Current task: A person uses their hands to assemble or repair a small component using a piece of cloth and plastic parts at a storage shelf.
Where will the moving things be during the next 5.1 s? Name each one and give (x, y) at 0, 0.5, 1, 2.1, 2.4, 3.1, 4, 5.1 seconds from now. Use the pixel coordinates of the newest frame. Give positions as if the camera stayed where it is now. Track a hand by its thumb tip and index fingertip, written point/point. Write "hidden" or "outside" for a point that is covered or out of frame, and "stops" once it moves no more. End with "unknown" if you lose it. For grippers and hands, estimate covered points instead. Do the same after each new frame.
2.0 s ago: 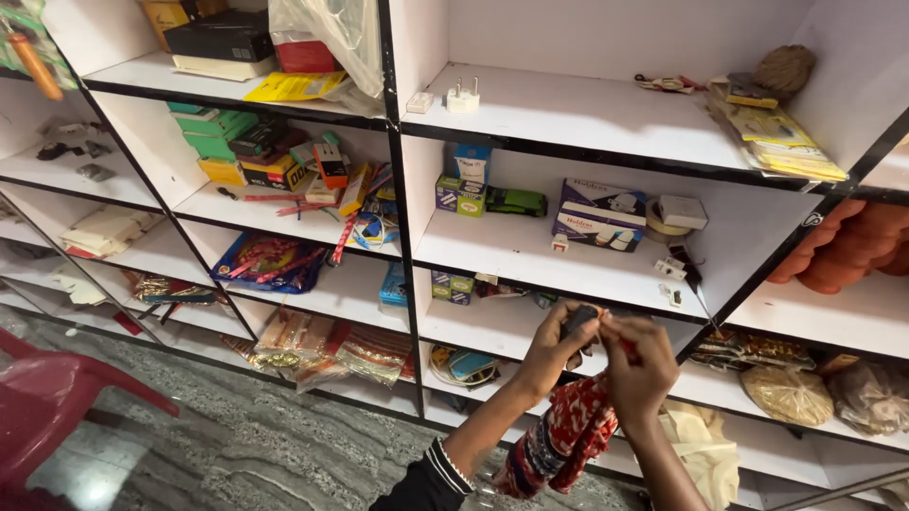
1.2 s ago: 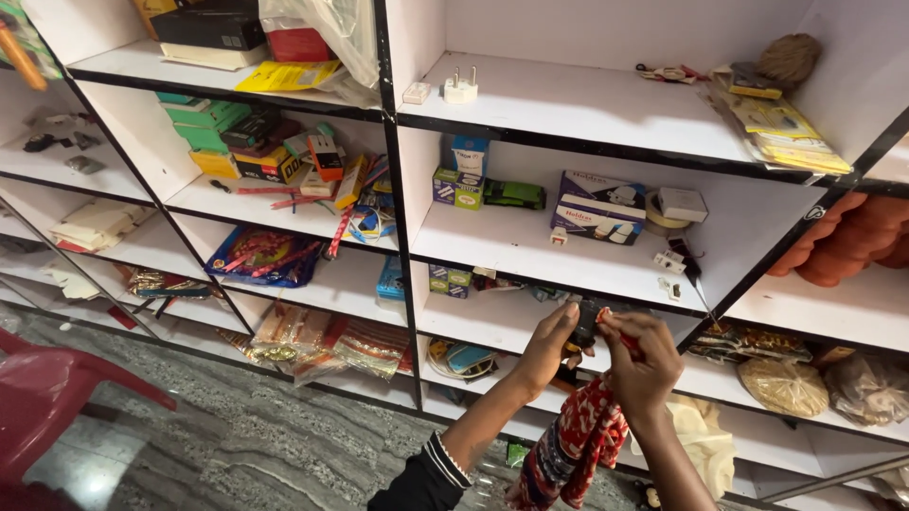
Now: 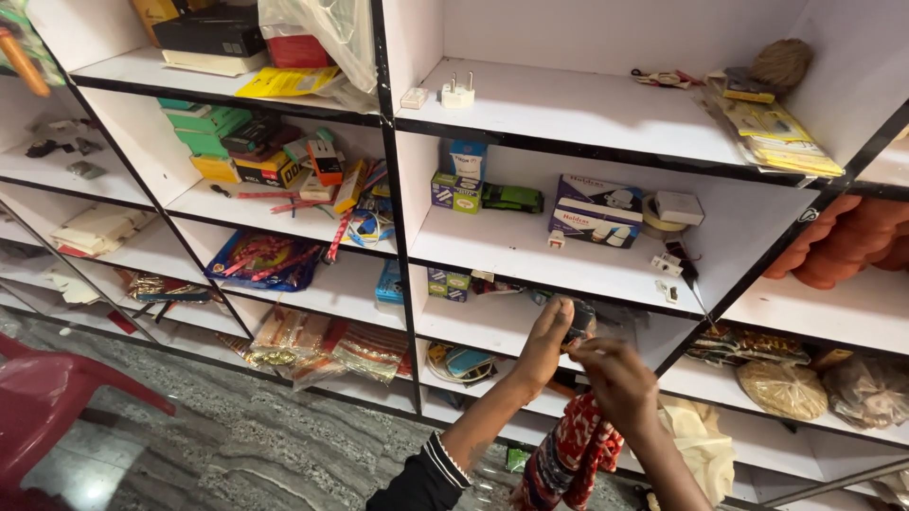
left hand: (564, 305)/(581, 318) (571, 311)/(581, 301) (585, 315)/(596, 319) (572, 303)/(606, 318) (575, 310)/(609, 318) (580, 305)/(614, 320) (565, 296)/(601, 307) (575, 302)/(611, 322)
right hand: (578, 355)/(578, 353) (599, 342)/(604, 342) (596, 347)/(602, 341) (584, 366)/(584, 361) (601, 348)/(601, 347) (594, 357)/(598, 359) (602, 360)/(607, 355) (604, 346)/(609, 343)

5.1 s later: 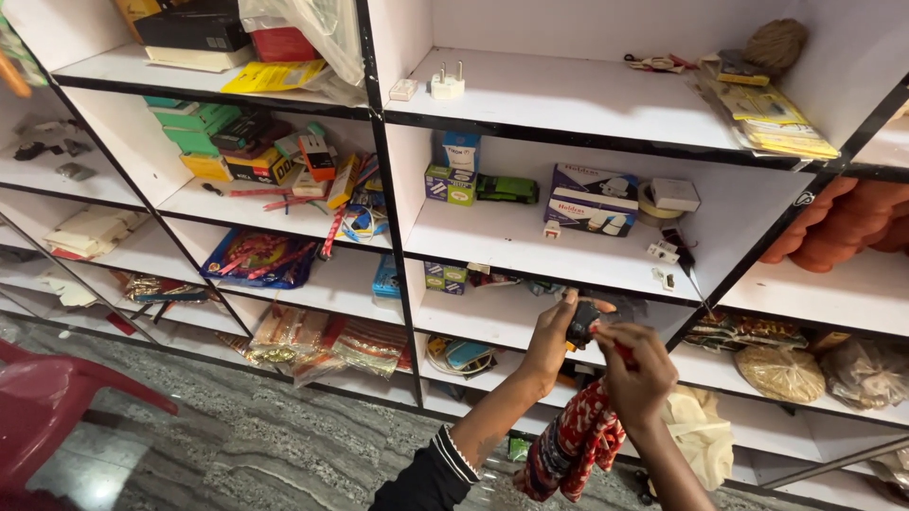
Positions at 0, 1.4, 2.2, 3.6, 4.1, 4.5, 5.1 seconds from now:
left hand: (570, 292)/(608, 312) (602, 316)/(602, 311) (566, 295)/(597, 301) (590, 316)/(606, 317) (578, 312)/(599, 310) (587, 313)/(588, 309) (589, 324)/(603, 308)
right hand: (600, 336)/(606, 332) (610, 329)/(614, 324) (578, 358)/(579, 355) (619, 329)/(631, 324) (609, 332)/(611, 333) (600, 337)/(605, 336) (616, 324)/(619, 320)

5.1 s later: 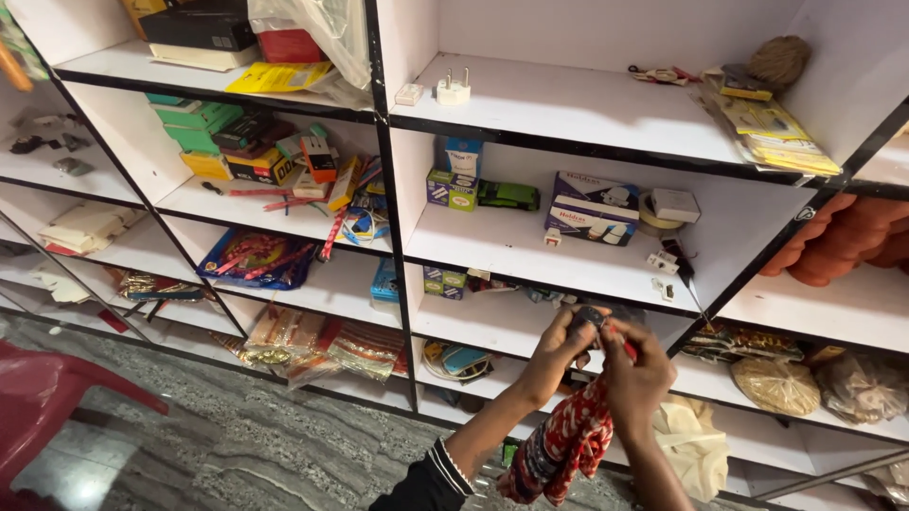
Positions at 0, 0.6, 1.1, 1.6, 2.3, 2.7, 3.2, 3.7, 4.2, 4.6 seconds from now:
black bulb holder with brass socket: (587, 321) (586, 328) (600, 338) (597, 344) (601, 336) (590, 326) (594, 329) stops
red patterned cloth: (564, 440) (579, 443) (581, 440) (583, 443) (574, 440) (562, 444) (577, 456) (571, 450) (570, 444) (572, 457)
left hand: (587, 331)/(600, 316) (595, 342)/(587, 314) (600, 355)/(599, 324) (586, 367)/(597, 328) (590, 329)/(620, 318) (587, 321)/(596, 316) (588, 322)/(604, 310) (591, 326)/(599, 323) (584, 327)/(588, 316) (575, 317)/(607, 322)
right hand: (612, 332)/(615, 328) (612, 341)/(609, 333) (623, 335)/(620, 326) (609, 360)/(606, 348) (622, 335)/(626, 325) (610, 351)/(611, 348) (618, 345)/(621, 344) (602, 357)/(609, 352) (613, 345)/(617, 344) (596, 358)/(599, 356)

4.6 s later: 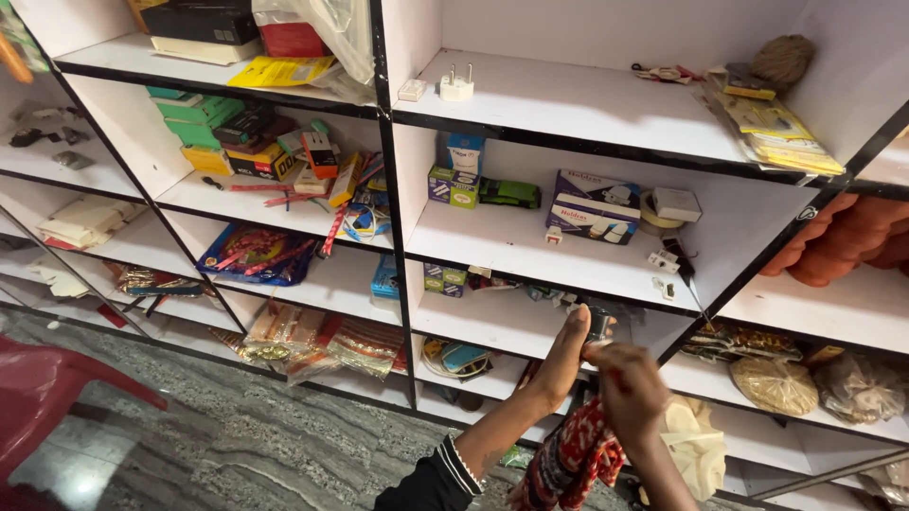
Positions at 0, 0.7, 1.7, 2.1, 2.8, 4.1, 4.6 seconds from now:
left hand: (576, 316)/(608, 320) (593, 323)/(593, 332) (579, 313)/(604, 318) (569, 310)/(594, 317) (578, 317)/(604, 322) (586, 324)/(601, 331) (577, 318)/(598, 319)
right hand: (597, 356)/(600, 355) (616, 340)/(617, 336) (600, 360)/(601, 352) (589, 364)/(598, 351) (595, 357)/(607, 344) (618, 334)/(621, 332) (589, 350)/(596, 349)

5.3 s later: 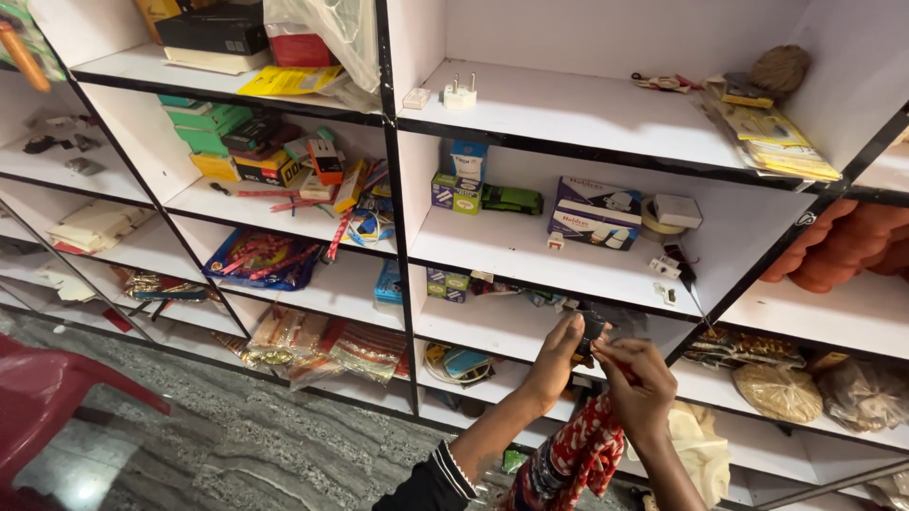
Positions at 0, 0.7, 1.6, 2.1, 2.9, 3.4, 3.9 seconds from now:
left hand: (575, 321)/(592, 315) (574, 319)/(598, 326) (579, 323)/(603, 331) (566, 313)/(600, 322) (562, 315)/(583, 326) (573, 320)/(591, 328) (592, 339)/(601, 323)
right hand: (599, 356)/(603, 345) (592, 360)/(590, 358) (610, 341)/(614, 333) (588, 363)/(591, 364) (589, 360)/(593, 358) (607, 352)/(610, 349) (611, 350)/(615, 350)

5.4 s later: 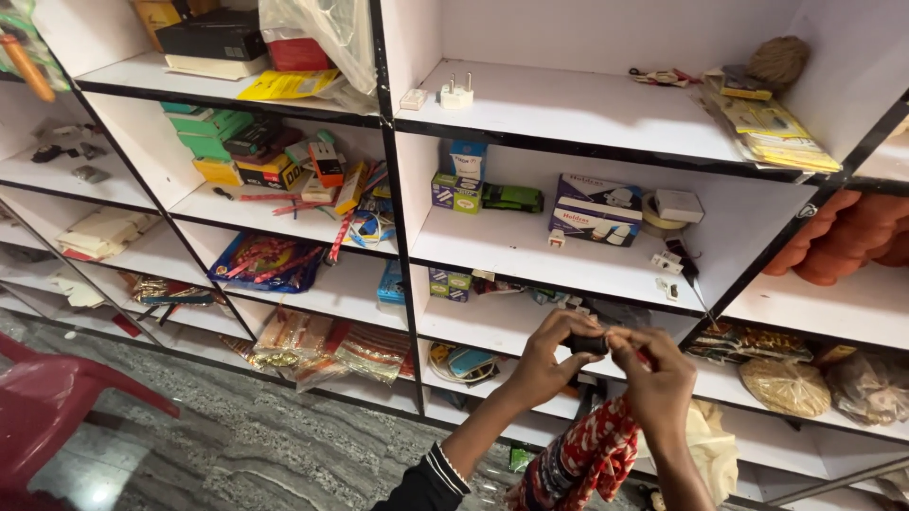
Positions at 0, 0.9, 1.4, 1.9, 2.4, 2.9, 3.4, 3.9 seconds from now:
red patterned cloth: (582, 451) (563, 449) (588, 446) (583, 451) (597, 441) (587, 457) (584, 426) (584, 442)
left hand: (598, 359)/(597, 335) (586, 341)/(602, 319) (561, 323)/(564, 313) (582, 336)/(585, 319) (586, 338)/(583, 325) (586, 332)/(584, 332) (580, 334)/(597, 340) (575, 329)/(580, 325)
right hand: (618, 344)/(617, 339) (606, 358)/(608, 352) (633, 349)/(626, 345) (622, 353)/(622, 347) (647, 353)/(644, 345) (628, 357)/(637, 355) (637, 342)/(634, 335) (628, 346)/(628, 340)

